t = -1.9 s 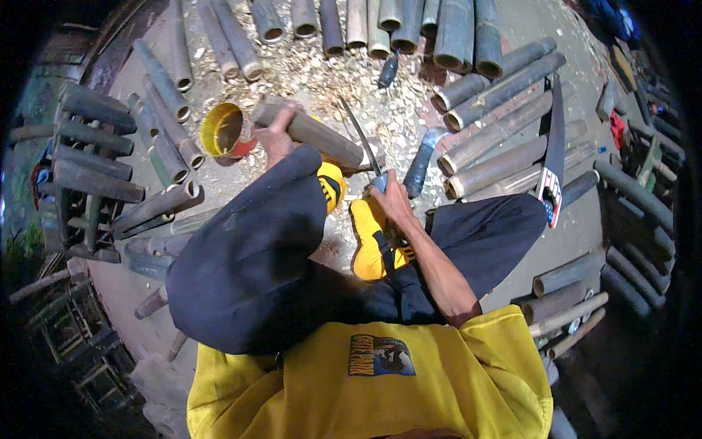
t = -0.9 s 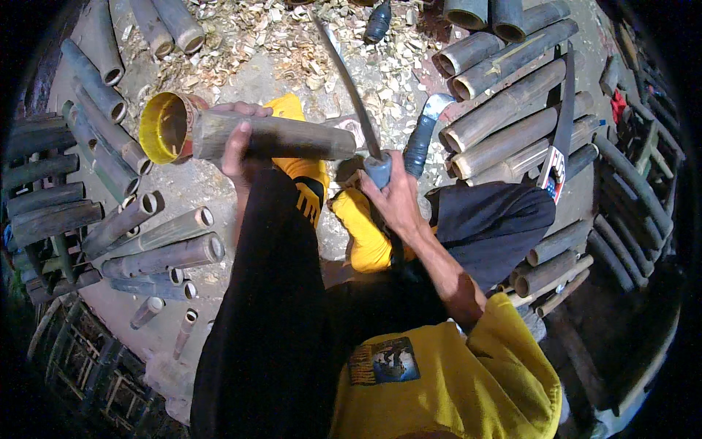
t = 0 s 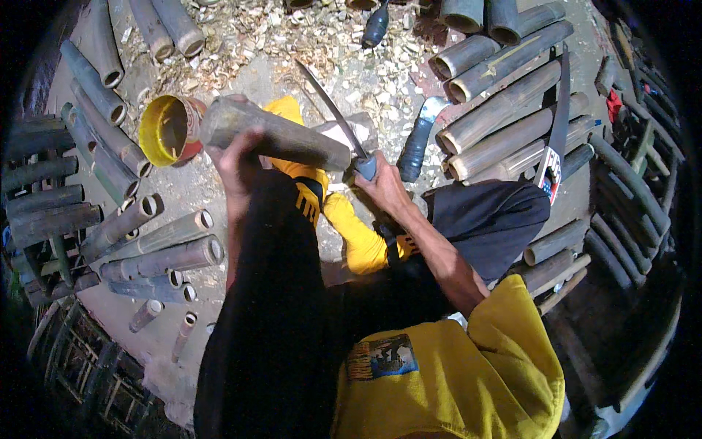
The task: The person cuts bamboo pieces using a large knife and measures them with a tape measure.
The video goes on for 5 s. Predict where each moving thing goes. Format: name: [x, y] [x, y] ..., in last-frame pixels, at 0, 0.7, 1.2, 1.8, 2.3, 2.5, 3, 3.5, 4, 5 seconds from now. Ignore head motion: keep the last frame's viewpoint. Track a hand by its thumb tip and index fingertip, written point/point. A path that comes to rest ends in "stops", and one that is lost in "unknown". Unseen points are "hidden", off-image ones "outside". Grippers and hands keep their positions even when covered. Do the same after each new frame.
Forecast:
large knife with blue-collared handle: [342, 123] [371, 96] [343, 114] [365, 96] [343, 117] [362, 98] [367, 95] [343, 116] [364, 104] [347, 113]
short brown bamboo piece: [276, 136] [266, 147] [270, 135] [270, 145] [270, 137] [269, 134] [269, 145] [278, 144] [270, 141] [279, 150]
left hand: [250, 122]/[234, 102] [221, 147]/[213, 122] [226, 126]/[216, 107] [227, 141]/[216, 118] [231, 128]/[218, 104] [216, 127]/[208, 111] [229, 147]/[215, 119] [251, 156]/[233, 116] [217, 130]/[208, 117] [236, 161]/[215, 134]

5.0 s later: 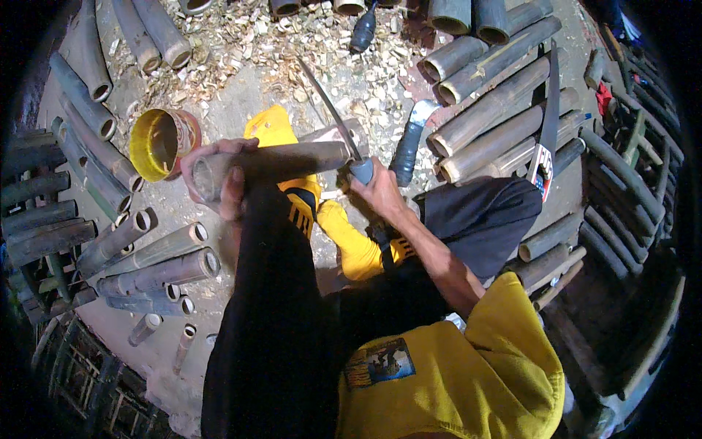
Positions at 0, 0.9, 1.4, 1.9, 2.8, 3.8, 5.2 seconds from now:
large knife with blue-collared handle: [338, 123] [338, 121] [359, 108] [334, 128] [363, 132] [366, 119] [339, 119]
short brown bamboo piece: [272, 165] [268, 164] [270, 172] [271, 172] [258, 153] [265, 145] [278, 154]
left hand: [230, 178]/[208, 151] [223, 188]/[202, 150] [241, 211]/[225, 165] [265, 191]/[251, 150] [189, 135]/[186, 121] [219, 129]/[209, 114] [258, 161]/[227, 130]
right hand: [351, 180]/[369, 165] [352, 177]/[364, 163] [356, 183]/[368, 167] [354, 185]/[365, 171] [370, 200]/[386, 182] [368, 183]/[387, 164] [350, 177]/[367, 164]

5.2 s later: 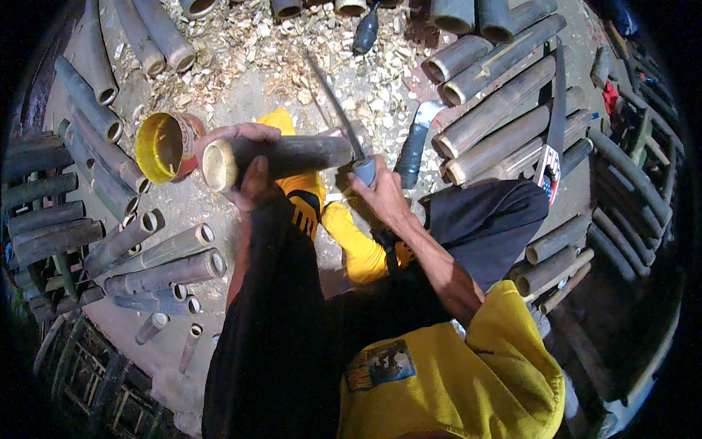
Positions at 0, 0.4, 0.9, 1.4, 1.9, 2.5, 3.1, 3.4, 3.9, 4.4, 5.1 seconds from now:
large knife with blue-collared handle: [342, 121] [362, 111] [360, 103] [370, 98] [349, 116] [380, 113] [346, 103] [324, 109] [322, 106] [353, 103] [356, 129]
short brown bamboo piece: [280, 157] [281, 162] [277, 171] [273, 153] [281, 141] [277, 151] [238, 142] [210, 138] [210, 138] [220, 134] [258, 151]
left hand: [258, 165]/[228, 134] [265, 178]/[233, 140] [268, 194]/[237, 143] [233, 139]/[215, 125] [244, 124]/[215, 114] [238, 146]/[216, 125] [290, 168]/[283, 153] [322, 153]/[327, 154] [322, 158]/[320, 148] [221, 178]/[201, 165] [213, 128]/[197, 118]
right hand: [354, 180]/[371, 166] [361, 174]/[377, 162] [356, 178]/[371, 162] [359, 179]/[379, 159] [356, 173]/[372, 160] [388, 194]/[376, 181] [349, 199]/[349, 181] [333, 203]/[333, 186] [328, 195]/[326, 173] [360, 185]/[369, 166] [369, 188]/[386, 167]

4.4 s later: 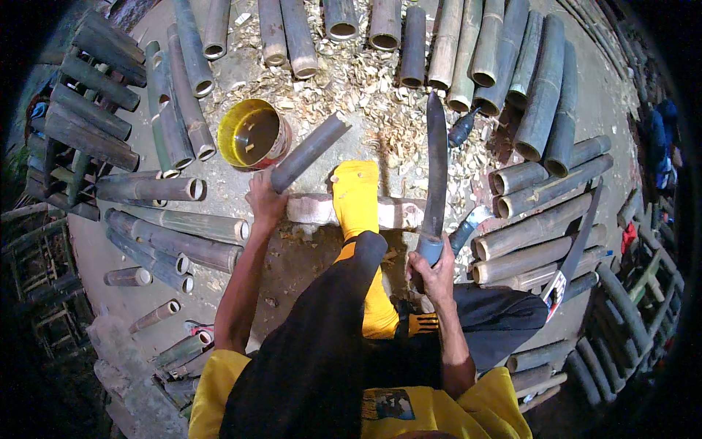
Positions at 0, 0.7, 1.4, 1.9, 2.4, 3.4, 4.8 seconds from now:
large knife with blue-collared handle: [435, 187] [423, 207] [449, 193] [416, 200] [417, 197] [450, 196] [419, 200]
short brown bamboo piece: [308, 153] [381, 196] [398, 193] [402, 199] [399, 203] [390, 193] [393, 199]
left hand: [283, 190]/[272, 168] [341, 153]/[327, 135] [366, 159]/[348, 135] [370, 177]/[356, 141] [355, 192]/[349, 148] [350, 161]/[331, 137] [348, 164]/[330, 139]
right hand: [413, 254]/[425, 242] [413, 260]/[432, 248] [419, 252]/[440, 245] [413, 247]/[430, 241] [409, 248]/[426, 243] [420, 247]/[438, 241] [411, 249]/[427, 243]

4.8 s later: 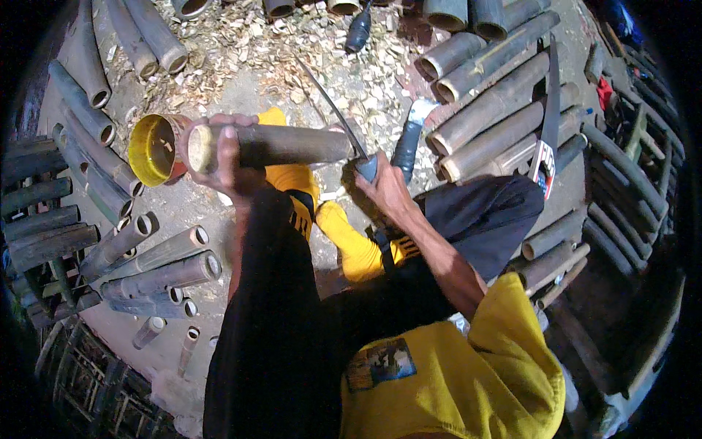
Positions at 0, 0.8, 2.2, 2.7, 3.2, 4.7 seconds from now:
large knife with blue-collared handle: [341, 123] [344, 119] [349, 111] [356, 116] [336, 118] [343, 122]
left hand: [221, 134]/[196, 120] [234, 148]/[210, 118] [240, 141]/[219, 118] [238, 148]/[215, 112] [210, 133]/[198, 118] [228, 159]/[219, 127]

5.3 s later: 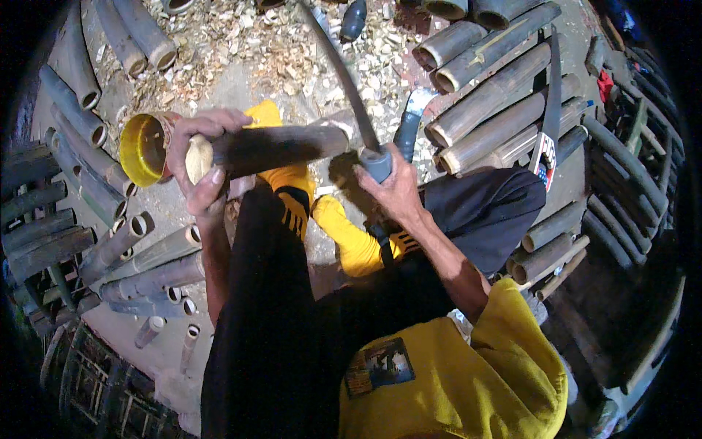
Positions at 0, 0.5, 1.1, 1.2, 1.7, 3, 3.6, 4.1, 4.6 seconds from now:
large knife with blue-collared handle: [352, 97] [373, 91] [352, 98] [364, 88] [343, 110] [407, 104] [429, 89] [365, 94] [332, 114]
short brown bamboo piece: [269, 149] [273, 146] [279, 159] [279, 159] [282, 157] [202, 53] stops
short dark bamboo piece: [270, 3] [270, 3] [270, 3] [270, 3] [270, 3] [270, 3] [197, 14] [255, 135] [254, 135]
left hand: [217, 176]/[216, 127] [191, 145]/[184, 118] [215, 209]/[212, 180] [219, 211]/[216, 182] [225, 208]/[223, 180] [293, 3]/outside outside [204, 113]/[196, 100] [234, 111]/[216, 100]
right hand: [358, 172]/[372, 159] [366, 177]/[385, 160] [360, 171]/[379, 154] [357, 167]/[377, 149] [360, 168]/[379, 152] [398, 177]/[410, 165] [399, 177]/[414, 163] [360, 185]/[381, 164] [353, 174]/[370, 162]

